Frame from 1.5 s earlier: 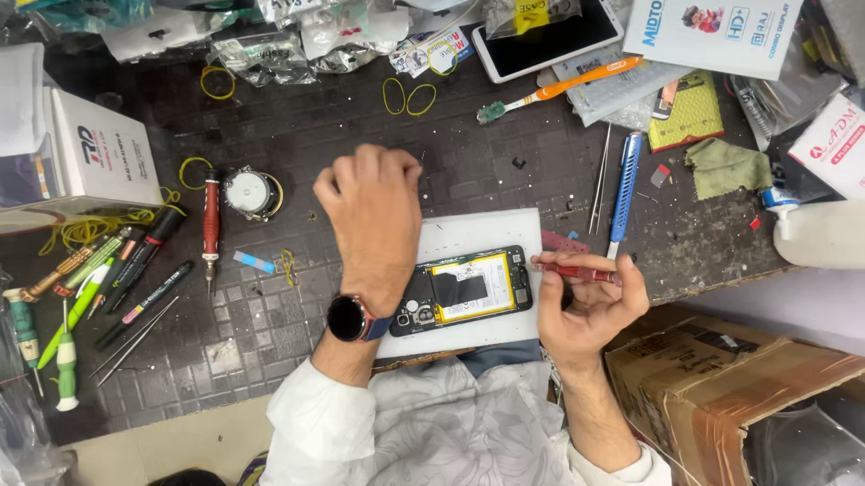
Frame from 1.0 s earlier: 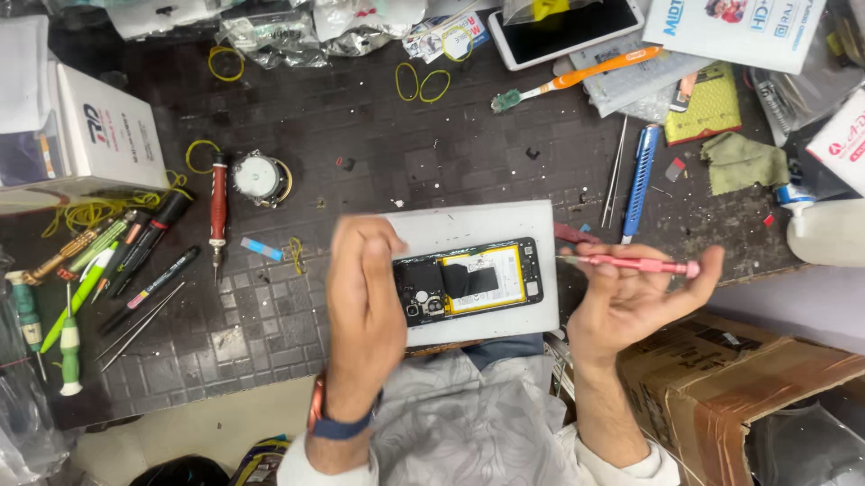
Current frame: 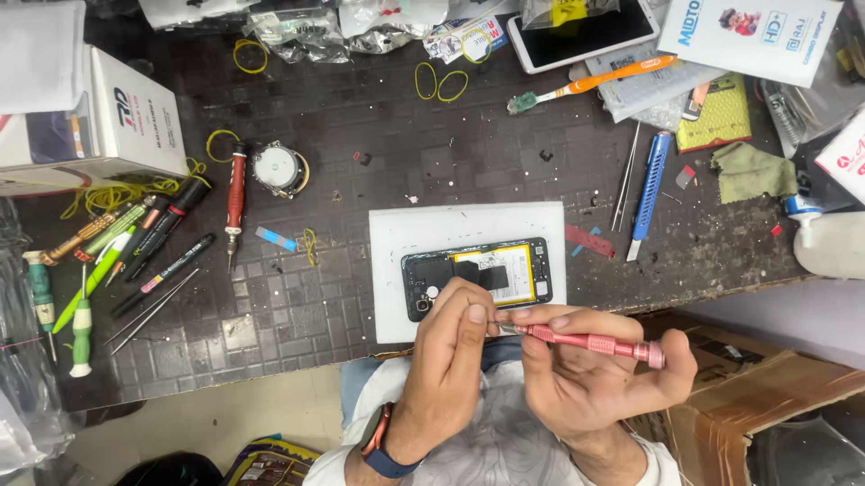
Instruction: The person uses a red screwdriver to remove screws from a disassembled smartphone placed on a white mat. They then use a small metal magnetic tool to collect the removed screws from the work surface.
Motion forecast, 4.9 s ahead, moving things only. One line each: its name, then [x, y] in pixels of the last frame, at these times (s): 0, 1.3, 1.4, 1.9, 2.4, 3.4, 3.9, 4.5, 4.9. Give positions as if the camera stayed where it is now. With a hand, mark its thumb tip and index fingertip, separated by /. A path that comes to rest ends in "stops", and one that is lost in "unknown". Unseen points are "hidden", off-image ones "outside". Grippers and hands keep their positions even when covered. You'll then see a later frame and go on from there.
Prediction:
pink-red metal precision screwdriver: [589, 342] [550, 302] [544, 293] [505, 305] [490, 309] [478, 331] [472, 335] [465, 339] [476, 330]
left hand: [478, 303]/[490, 329] [388, 296]/[395, 290] [384, 292]/[385, 282] [394, 280]/[385, 267] [397, 276]/[386, 266] [399, 280]/[389, 265] stops
right hand: [528, 328]/[660, 334] [515, 301]/[618, 288] [513, 296]/[610, 281] [478, 314]/[538, 291] [469, 317]/[512, 294] [460, 345]/[426, 328] [460, 338]/[435, 316] [452, 338]/[456, 339] [456, 333]/[492, 334]

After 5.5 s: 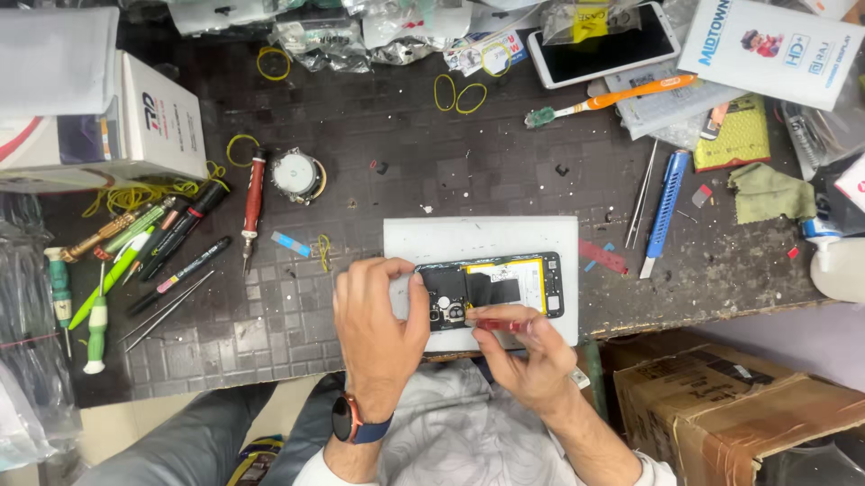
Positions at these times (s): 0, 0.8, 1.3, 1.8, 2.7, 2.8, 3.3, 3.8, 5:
pink-red metal precision screwdriver: [500, 324] [508, 312] [507, 313] [507, 312] [509, 314] [510, 316] [587, 315] [605, 335] [526, 284]
left hand: [417, 281]/[405, 266] [471, 145]/[464, 131] [466, 150]/[456, 146] [449, 151]/[432, 153] [408, 175]/[424, 179] [401, 182]/[422, 183] [437, 279]/[456, 312] [492, 305]/[511, 327] [349, 261]/[392, 265]
right hand: [479, 330]/[528, 309] [481, 323]/[546, 300] [482, 323]/[549, 298] [484, 319]/[550, 298] [484, 321]/[551, 302] [485, 322]/[553, 303] [545, 319]/[664, 303] [554, 327]/[691, 335] [498, 288]/[575, 267]

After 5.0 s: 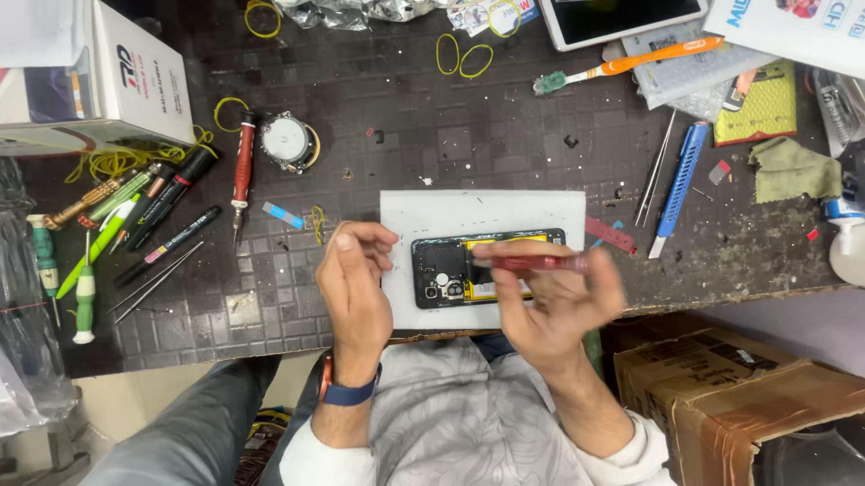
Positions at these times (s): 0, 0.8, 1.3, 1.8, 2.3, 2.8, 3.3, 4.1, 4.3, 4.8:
pink-red metal precision screwdriver: [532, 262] [458, 238] [436, 242] hidden hidden hidden hidden hidden hidden hidden
left hand: [344, 232]/[391, 239] [357, 229]/[399, 243] [357, 227]/[402, 240] [354, 227]/[397, 239] [357, 222]/[397, 236] stops
right hand: [502, 265]/[587, 244] [450, 246]/[477, 208] [436, 249]/[436, 221] [420, 259]/[421, 236] [429, 269]/[378, 233] [448, 251]/[460, 231] [438, 249]/[469, 230] [432, 243]/[462, 217] [434, 243]/[450, 217] [427, 268]/[414, 243]

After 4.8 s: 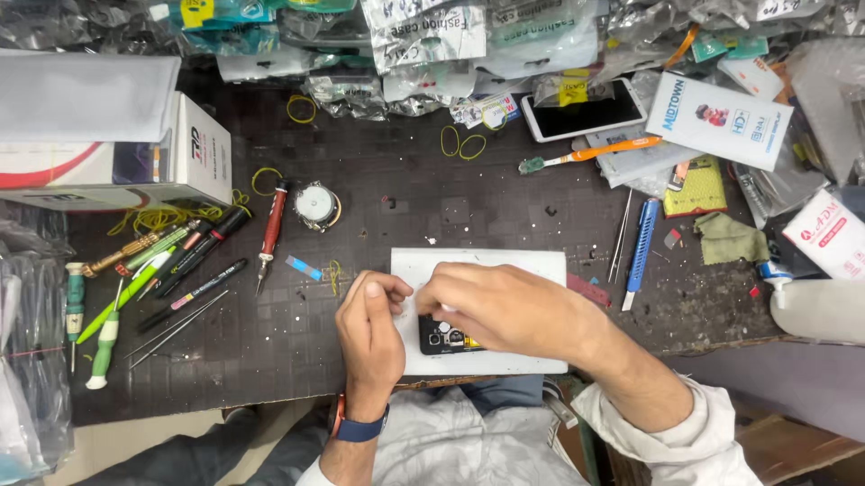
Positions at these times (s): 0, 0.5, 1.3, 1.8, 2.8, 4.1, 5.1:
pink-red metal precision screwdriver: hidden [430, 317] hidden hidden hidden hidden [476, 183]
right hand: [437, 321]/[427, 299] [439, 333]/[392, 308] [431, 304]/[432, 270] [437, 307]/[431, 277] [438, 309]/[425, 283] [435, 307]/[425, 272] [487, 188]/[494, 184]

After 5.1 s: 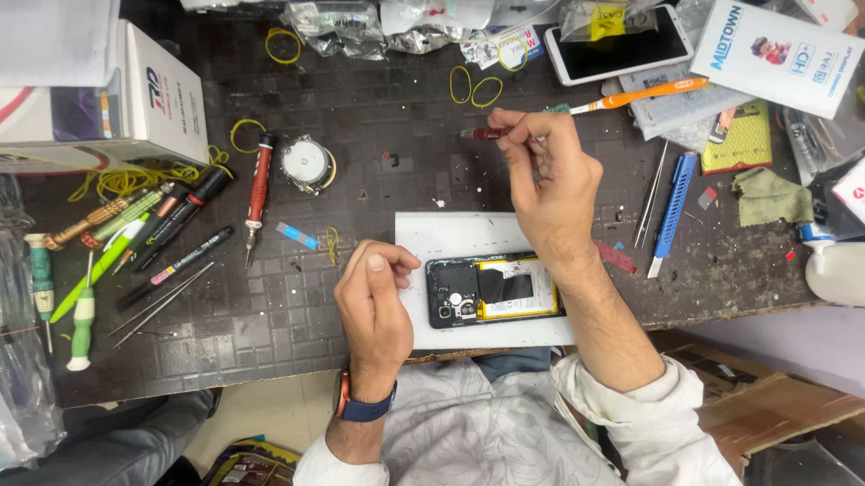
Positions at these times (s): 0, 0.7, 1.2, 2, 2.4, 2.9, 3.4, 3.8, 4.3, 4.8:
pink-red metal precision screwdriver: [495, 132] [539, 138] [538, 253] [524, 297] [504, 302] [502, 302] [504, 306] [476, 330] [455, 355] hidden
left hand: [374, 252]/[409, 263] [375, 253]/[410, 265] [385, 267]/[412, 273] [408, 293]/[420, 294] [403, 292]/[420, 292] stops
right hand: [508, 138]/[517, 133] [545, 137]/[568, 126] [529, 258]/[568, 208] [506, 304]/[545, 259] [486, 310]/[521, 269] [485, 310]/[521, 272] [485, 318]/[524, 281] [472, 338]/[484, 317] [439, 364]/[411, 353] [448, 367]/[410, 358]

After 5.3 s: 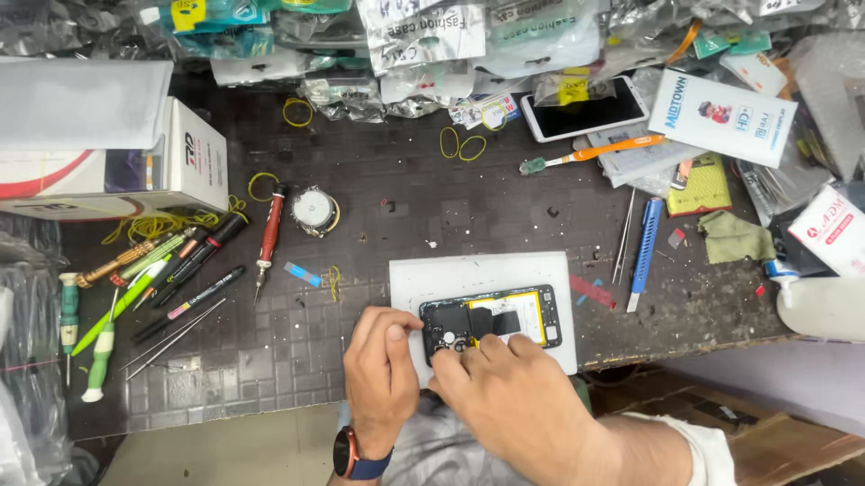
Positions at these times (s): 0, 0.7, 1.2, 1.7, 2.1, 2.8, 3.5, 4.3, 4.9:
pink-red metal precision screwdriver: hidden hidden hidden hidden hidden hidden [457, 374] [625, 305] [615, 301]
left hand: [392, 323]/[413, 323] [389, 323]/[410, 325] [393, 323]/[410, 325] [392, 321]/[411, 323] [391, 319]/[409, 320] [384, 319]/[405, 322] [391, 314]/[404, 322] [437, 224]/[436, 216] [455, 232]/[453, 223]
right hand: [458, 390]/[464, 373] [462, 400]/[461, 377] [440, 394]/[466, 376] [438, 389]/[458, 367] [432, 390]/[455, 367] [433, 392]/[421, 360] [445, 379]/[454, 350] [601, 294]/[656, 291] [591, 290]/[643, 282]

